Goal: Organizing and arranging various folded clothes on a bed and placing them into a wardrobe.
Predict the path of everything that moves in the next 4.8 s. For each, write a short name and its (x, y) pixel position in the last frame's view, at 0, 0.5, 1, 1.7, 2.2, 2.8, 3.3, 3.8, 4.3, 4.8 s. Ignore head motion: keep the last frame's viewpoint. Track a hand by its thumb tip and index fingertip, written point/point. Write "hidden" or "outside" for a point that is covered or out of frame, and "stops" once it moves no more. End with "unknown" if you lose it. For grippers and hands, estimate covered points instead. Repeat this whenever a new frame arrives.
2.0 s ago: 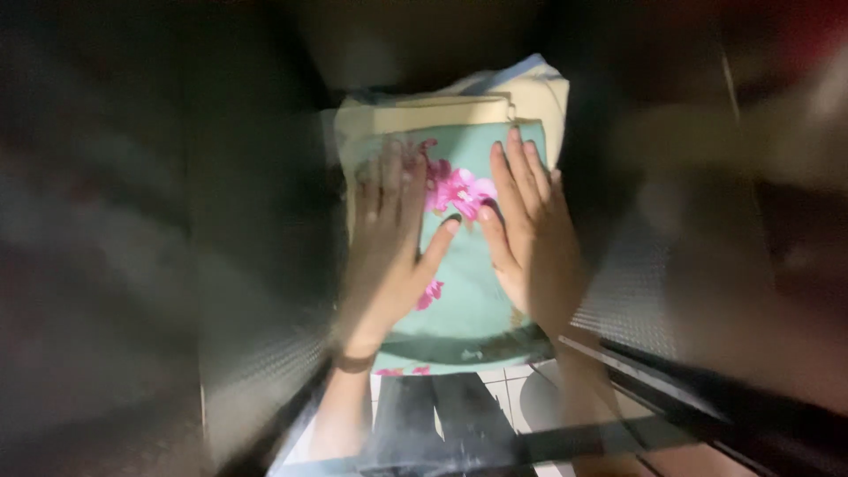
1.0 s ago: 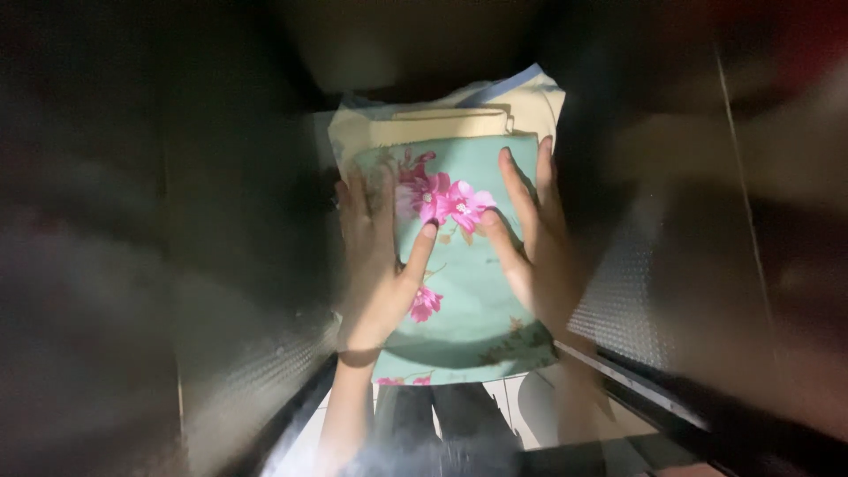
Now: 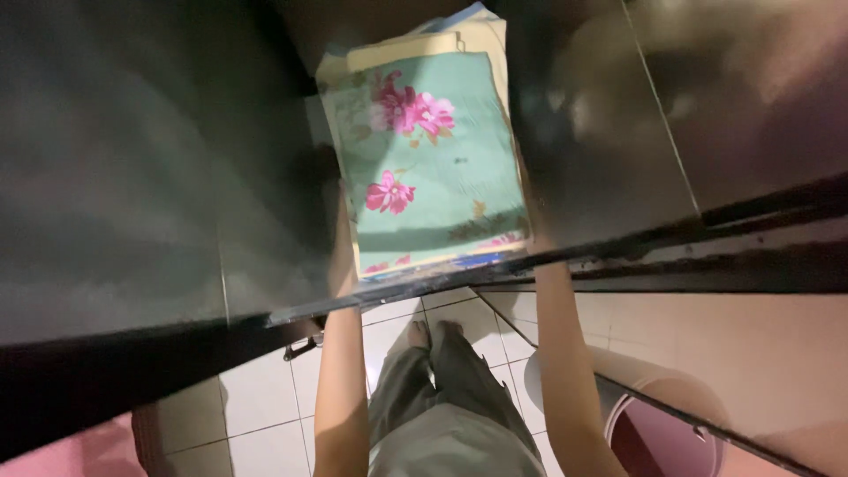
left hand: (343, 194)/(369, 186) (369, 245)/(392, 234) (391, 277)/(383, 257) (377, 227)/(379, 230) (376, 270)/(369, 259) (399, 393)/(378, 354) (326, 452)/(292, 422) outside outside outside
right hand: (526, 177)/(510, 177) (551, 227)/(531, 216) (555, 264)/(561, 238) (550, 248)/(546, 231) (543, 268)/(561, 247) (447, 368)/(449, 332) (356, 426)/(347, 389) outside outside outside

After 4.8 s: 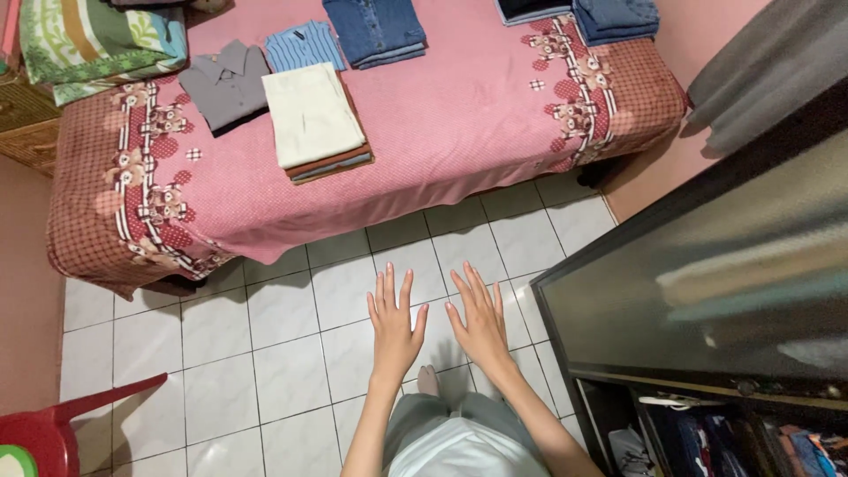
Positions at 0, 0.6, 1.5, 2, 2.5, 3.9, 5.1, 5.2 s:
black collared shirt: (535, 7) (535, 7) (535, 7) (535, 7) (535, 7) (535, 7) (508, 35) (507, 34)
left hand: (426, 307)/(409, 272) (371, 291)/(350, 259) (398, 207)/(377, 178) (426, 177)/(408, 149) (455, 150)/(442, 123) (500, 41)/(486, 32) (500, 40)/(494, 54) (501, 38)/(497, 49)
right hand: (449, 306)/(454, 272) (398, 277)/(401, 245) (413, 196)/(412, 168) (440, 176)/(441, 149) (472, 149)/(476, 128) (562, 51)/(563, 48) (550, 74)/(551, 99) (549, 75)/(553, 100)

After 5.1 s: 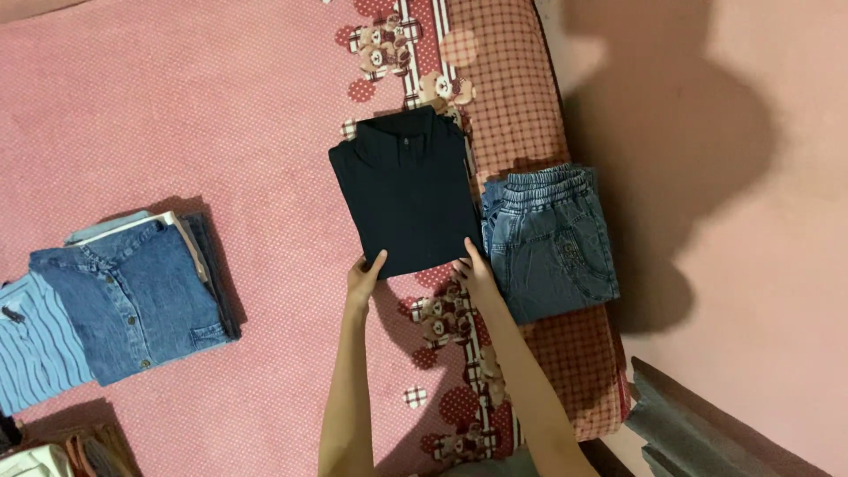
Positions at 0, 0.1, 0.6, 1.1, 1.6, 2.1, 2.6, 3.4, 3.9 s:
black collared shirt: (408, 196) (407, 198) (427, 202) (423, 201) (429, 207) (419, 273) (422, 308) (429, 296) (418, 297)
left hand: (384, 253)/(379, 253) (384, 254)/(382, 254) (371, 266)/(363, 271) (368, 273)/(379, 272) (384, 268)/(383, 273) (377, 328)/(375, 335) (375, 375)/(375, 379) (385, 367)/(397, 365) (384, 361)/(381, 370)
right hand: (471, 249)/(471, 268) (469, 251)/(474, 269) (469, 257)/(458, 263) (466, 264)/(452, 261) (460, 262)/(461, 271) (448, 327)/(449, 315) (455, 358)/(461, 354) (457, 366)/(446, 355) (469, 349)/(477, 341)

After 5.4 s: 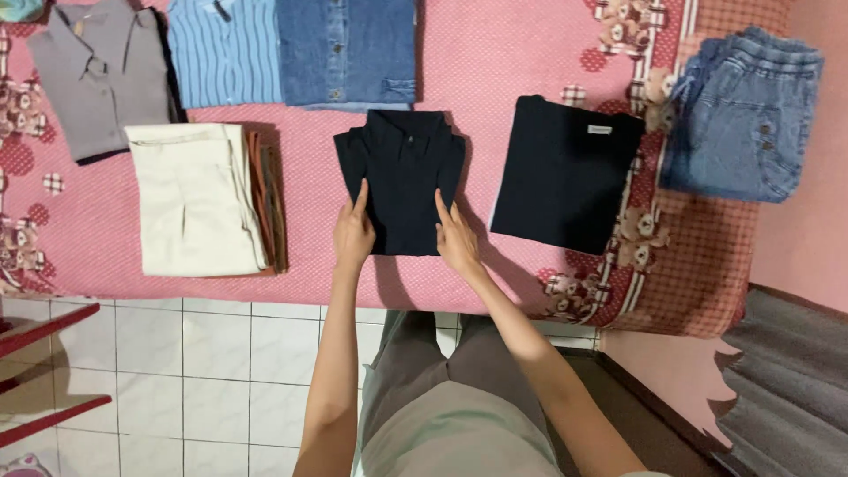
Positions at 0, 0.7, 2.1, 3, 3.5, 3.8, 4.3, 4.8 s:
black collared shirt: (401, 186) (383, 192) (369, 150) stops
black round-neck shirt with white label: (566, 175) (566, 175) (555, 183) (565, 210) (478, 240) (423, 232) (376, 219) (386, 222)
left hand: (362, 217)/(364, 180) (338, 242)/(332, 239) (477, 201)/(468, 205) (515, 201)/(500, 194) (432, 236)/(418, 231) (381, 236)/(367, 231) (342, 228)/(322, 222) (423, 225)/(420, 220)
right hand: (439, 227)/(440, 188) (431, 247)/(431, 225) (582, 236)/(586, 223) (586, 241)/(600, 202) (515, 258)/(513, 220) (469, 246)/(462, 211) (427, 233)/(414, 197) (496, 241)/(504, 232)

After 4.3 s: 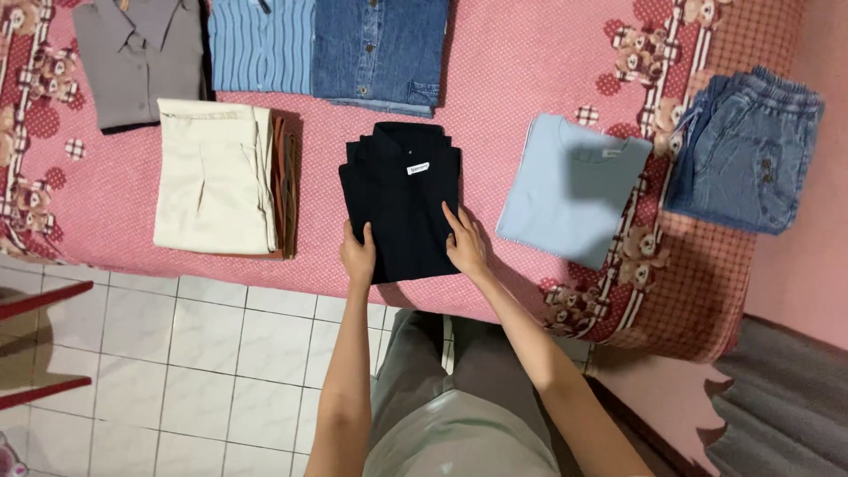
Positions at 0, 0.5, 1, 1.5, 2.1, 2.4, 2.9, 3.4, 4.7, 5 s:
light blue round-neck shirt: (571, 189) (571, 189) (554, 191) (551, 201) (564, 181) (579, 107) (582, 102) (572, 119) (541, 226) (553, 240)
gray and white striped shirt: hidden hidden hidden hidden hidden (620, 26) (596, 115) stops
left hand: (367, 224)/(348, 218) (451, 227)/(447, 223) (499, 229)/(488, 223) (525, 201)/(515, 200) (545, 141)/(534, 133) (570, 69)/(545, 48) (547, 124)/(532, 121) (520, 162)/(518, 169) (489, 276)/(478, 276) (473, 265)/(465, 256)
right hand: (452, 237)/(443, 200) (517, 253)/(524, 245) (592, 250)/(588, 249) (601, 217)/(596, 217) (626, 166)/(619, 161) (643, 93)/(643, 89) (632, 132)/(626, 139) (609, 174)/(613, 174) (580, 286)/(586, 286) (568, 279)/(580, 271)

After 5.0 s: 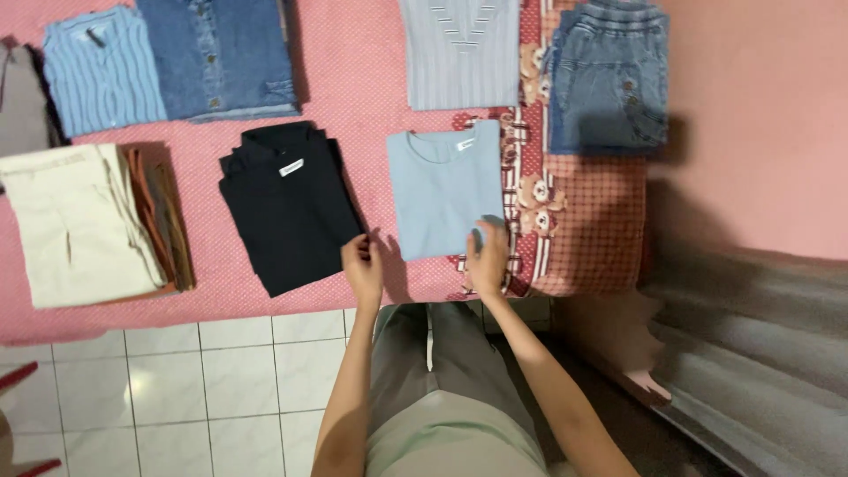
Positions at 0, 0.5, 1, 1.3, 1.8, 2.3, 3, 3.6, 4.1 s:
black round-neck shirt with white label: (293, 216) (297, 230) (283, 230) (283, 231) (364, 188) (449, 184) stops
left hand: (374, 243)/(365, 236) (288, 289)/(273, 302) (246, 271)/(257, 277) (248, 244)/(252, 248) (322, 197)/(320, 193) (405, 205)/(395, 216) (405, 252)/(401, 262) (424, 250)/(425, 256) (425, 248)/(422, 256)
right hand: (470, 235)/(480, 223) (369, 269)/(377, 258) (345, 253)/(353, 232) (335, 239)/(317, 207) (424, 211)/(414, 175) (495, 207)/(517, 186) (494, 240)/(493, 236) (476, 247)/(466, 251) (457, 242)/(456, 247)

